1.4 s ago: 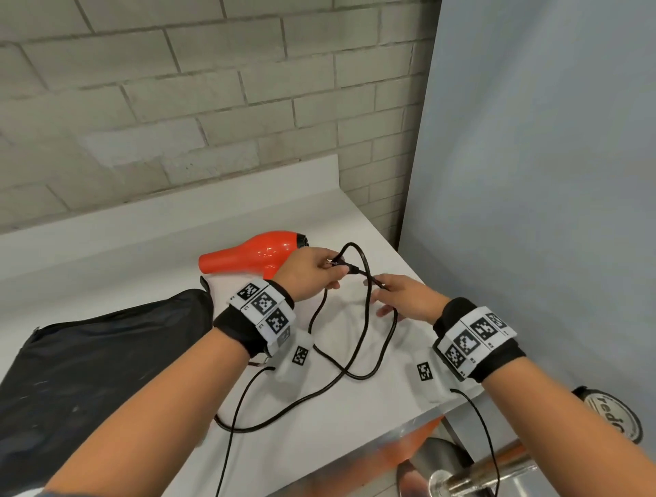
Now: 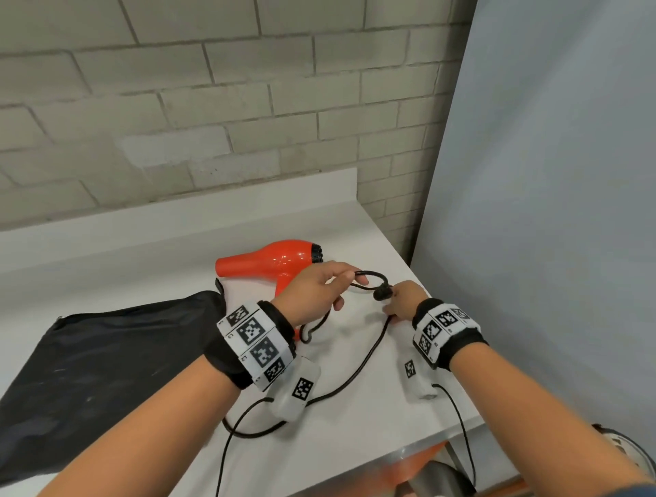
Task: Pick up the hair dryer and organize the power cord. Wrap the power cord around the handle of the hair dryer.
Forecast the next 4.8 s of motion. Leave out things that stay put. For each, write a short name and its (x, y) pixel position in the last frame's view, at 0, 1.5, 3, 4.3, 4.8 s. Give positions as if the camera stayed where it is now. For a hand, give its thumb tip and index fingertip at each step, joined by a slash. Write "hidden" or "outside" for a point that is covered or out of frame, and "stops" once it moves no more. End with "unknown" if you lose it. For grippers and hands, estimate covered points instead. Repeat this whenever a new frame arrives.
orange hair dryer: (280, 259) (279, 260) (277, 326) (285, 326) (280, 323)
black power cord: (364, 318) (379, 292) (288, 325) (339, 264) (287, 242)
left hand: (352, 271)/(367, 283) (276, 323)/(299, 289) (295, 282)/(295, 272) (282, 182)/(305, 191) (276, 185)/(288, 170)
right hand: (384, 311)/(382, 309) (281, 333)/(300, 307) (279, 258)/(275, 239) (309, 193)/(288, 176) (296, 264)/(291, 251)

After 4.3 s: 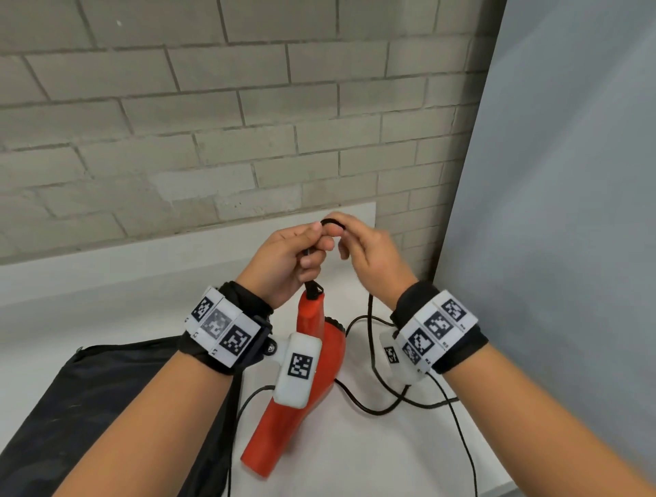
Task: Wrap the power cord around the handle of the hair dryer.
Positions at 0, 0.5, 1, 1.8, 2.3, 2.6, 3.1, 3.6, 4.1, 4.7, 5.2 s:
orange hair dryer: (319, 369) (311, 365) (293, 375) (285, 377) (287, 379) (291, 378) (286, 355) (295, 352) (299, 357) (303, 349) (299, 351)
black power cord: (369, 302) (316, 278) (322, 268) (317, 257) (305, 251) (315, 255) (337, 258) (335, 257) (320, 245) (326, 250) (346, 273)
left hand: (317, 221)/(340, 230) (309, 223)/(321, 209) (314, 217)/(336, 266) (303, 228)/(332, 232) (290, 224)/(306, 222) (307, 230)/(331, 228) (318, 224)/(348, 263) (317, 223)/(340, 257) (296, 217)/(317, 228) (312, 227)/(335, 221) (329, 234)/(362, 279)
right hand: (342, 231)/(321, 214) (326, 301)/(319, 287) (315, 256)/(321, 256) (324, 282)/(314, 269) (324, 310)/(320, 305) (342, 278)/(333, 274) (343, 227)/(336, 247) (336, 231)/(338, 260) (331, 292)/(326, 275) (332, 285)/(329, 276) (330, 240)/(327, 242)

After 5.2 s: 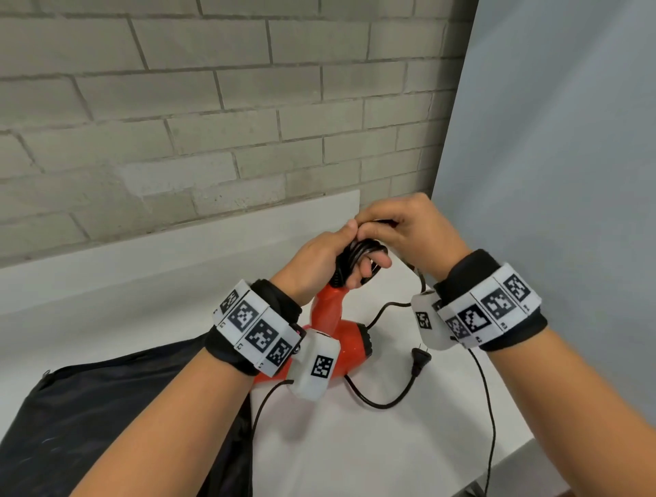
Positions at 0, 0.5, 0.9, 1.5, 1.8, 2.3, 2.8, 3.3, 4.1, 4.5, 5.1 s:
orange hair dryer: (330, 341) (330, 337) (333, 336) (335, 341) (338, 347) (333, 361) (328, 374) (340, 368) (356, 353) (365, 363) (356, 367)
black power cord: (359, 257) (351, 255) (352, 246) (360, 236) (355, 239) (347, 242) (337, 242) (365, 247) (390, 242) (397, 232) (380, 230)
left hand: (351, 215)/(388, 259) (344, 221)/(368, 251) (341, 210)/(358, 245) (343, 224)/(355, 200) (337, 224)/(352, 205) (323, 228)/(340, 214) (316, 231)/(330, 215) (338, 232)/(347, 211) (372, 229)/(378, 207) (379, 225)/(389, 201) (363, 219)/(380, 203)
right hand: (353, 222)/(347, 225) (360, 225)/(348, 232) (357, 234)/(353, 225) (361, 220)/(362, 221) (364, 226)/(356, 217) (419, 336)/(403, 333) (439, 353)/(438, 351) (468, 252)/(470, 256) (389, 239)/(411, 239) (394, 226)/(405, 208) (379, 228)/(378, 203)

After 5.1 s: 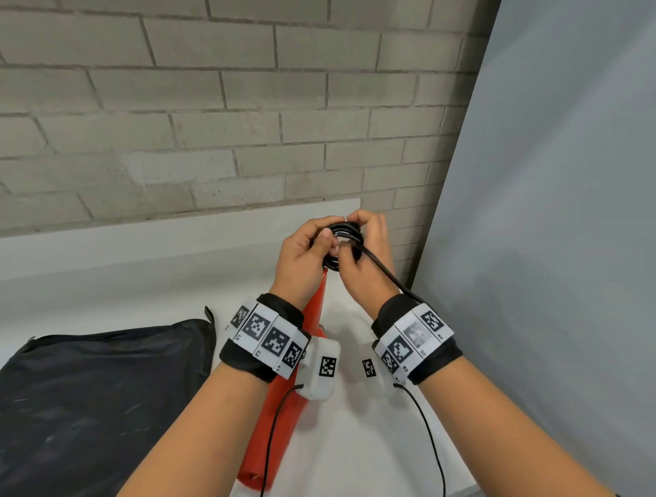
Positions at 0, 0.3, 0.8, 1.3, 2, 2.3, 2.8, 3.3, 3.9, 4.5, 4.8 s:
orange hair dryer: (294, 379) (292, 355) (315, 343) (311, 343) (313, 343) (314, 342) (309, 343) (306, 346) (314, 347) stops
black power cord: (344, 244) (330, 238) (313, 228) (305, 232) (311, 231) (317, 232) (309, 235) (315, 239) (321, 247) (337, 243) (327, 238)
left hand: (327, 231)/(344, 217) (308, 223)/(323, 212) (290, 216)/(304, 208) (285, 217)/(302, 206) (293, 215)/(311, 200) (300, 221)/(322, 202) (286, 208)/(312, 203) (318, 214)/(317, 214) (327, 227)/(325, 223) (342, 228)/(355, 224) (331, 215)/(335, 208)
right hand: (345, 242)/(346, 217) (351, 282)/(347, 276) (347, 292)/(339, 274) (350, 267)/(342, 264) (308, 257)/(298, 243) (303, 256)/(296, 248) (301, 256)/(296, 250) (343, 237)/(320, 233) (348, 182)/(335, 188) (378, 151)/(361, 154) (367, 211)/(354, 216)

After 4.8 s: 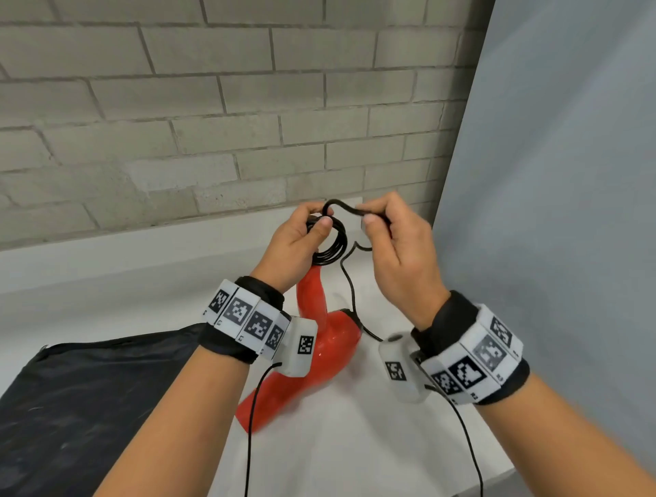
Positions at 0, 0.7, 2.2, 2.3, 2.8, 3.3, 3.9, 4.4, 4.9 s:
left hand: (333, 215)/(337, 209) (331, 216)/(336, 211) (328, 217)/(338, 205) (336, 220)/(346, 209) (323, 215)/(334, 204) (335, 220)/(342, 199) (332, 216)/(341, 195) (315, 212)/(334, 214) (320, 211)/(337, 208)
right hand: (369, 210)/(356, 215) (393, 333)/(393, 329) (336, 242)/(346, 243) (338, 234)/(349, 231) (361, 266)/(362, 274) (339, 259)/(330, 235) (350, 275)/(346, 250) (376, 277)/(372, 288) (349, 243)/(337, 248)

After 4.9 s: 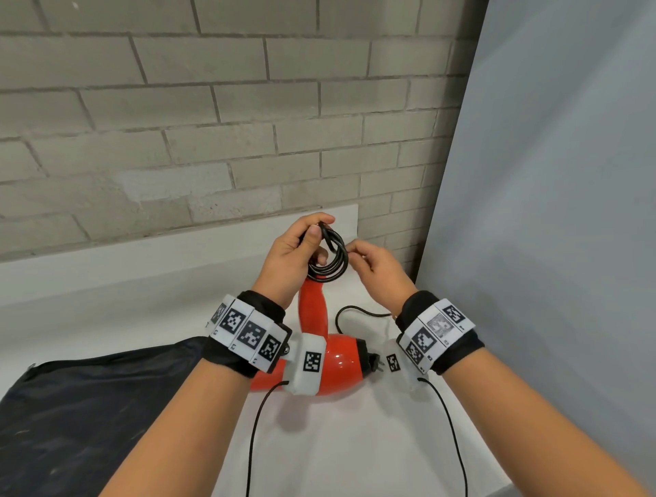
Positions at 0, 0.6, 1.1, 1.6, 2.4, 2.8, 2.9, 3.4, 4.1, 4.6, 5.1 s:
orange hair dryer: (325, 364) (329, 366) (331, 373) (336, 368) (338, 369) (346, 367) (346, 365) (347, 363) (341, 363) (338, 365) (340, 369)
black power cord: (328, 254) (336, 258) (354, 267) (351, 257) (352, 259) (359, 256) (357, 253) (361, 253) (355, 254) (349, 254) (361, 263)
left hand: (319, 223)/(336, 220) (327, 217)/(339, 229) (360, 247)/(375, 230) (349, 234)/(359, 222) (353, 234)/(362, 221) (355, 228)/(364, 220) (349, 225)/(358, 218) (356, 220)/(367, 221) (349, 229)/(362, 224) (340, 222)/(350, 211) (360, 231)/(368, 218)
right hand: (347, 254)/(335, 259) (350, 226)/(344, 226) (367, 210)/(357, 211) (400, 268)/(424, 262) (383, 357)/(387, 363) (402, 250)/(406, 247) (402, 238)/(410, 232) (358, 242)/(385, 243) (343, 236)/(348, 221) (381, 316)/(382, 320) (348, 269)/(341, 265)

